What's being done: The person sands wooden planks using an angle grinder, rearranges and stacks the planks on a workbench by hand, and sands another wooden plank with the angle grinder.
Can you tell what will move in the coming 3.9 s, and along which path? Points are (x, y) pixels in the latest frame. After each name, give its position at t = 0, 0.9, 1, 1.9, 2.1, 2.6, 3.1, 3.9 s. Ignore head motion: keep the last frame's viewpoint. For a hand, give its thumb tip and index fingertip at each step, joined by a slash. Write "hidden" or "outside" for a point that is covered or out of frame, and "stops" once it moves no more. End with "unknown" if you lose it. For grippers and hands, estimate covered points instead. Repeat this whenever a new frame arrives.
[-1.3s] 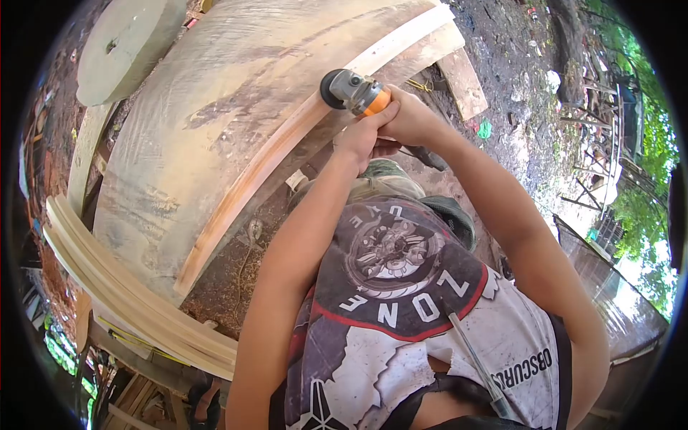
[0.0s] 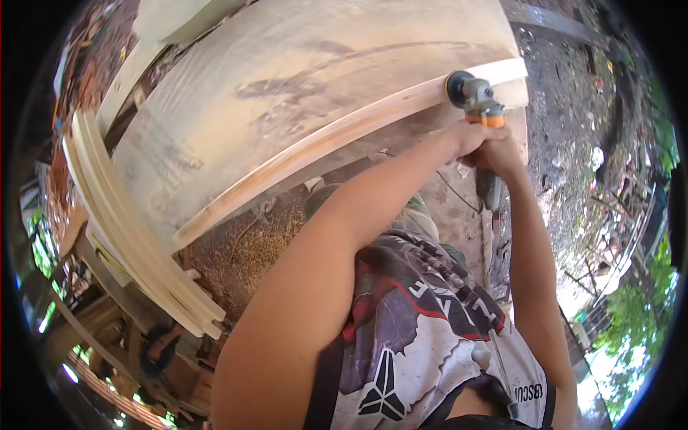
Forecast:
orange and grey angle grinder: (482, 106) (223, 226) (219, 226) (219, 223) (209, 234) (261, 205) (206, 239) (305, 186)
left hand: (507, 134)/(496, 136) (234, 233)/(251, 221) (228, 233)/(245, 220) (231, 231)/(245, 221) (217, 238)/(233, 233) (269, 225)/(282, 219) (211, 244)/(230, 238) (318, 211)/(328, 207)
right hand: (472, 134)/(469, 125) (234, 246)/(241, 223) (232, 244)/(239, 220) (231, 251)/(238, 227) (219, 259)/(228, 228) (274, 231)/(280, 210) (215, 257)/(220, 231) (308, 216)/(310, 204)

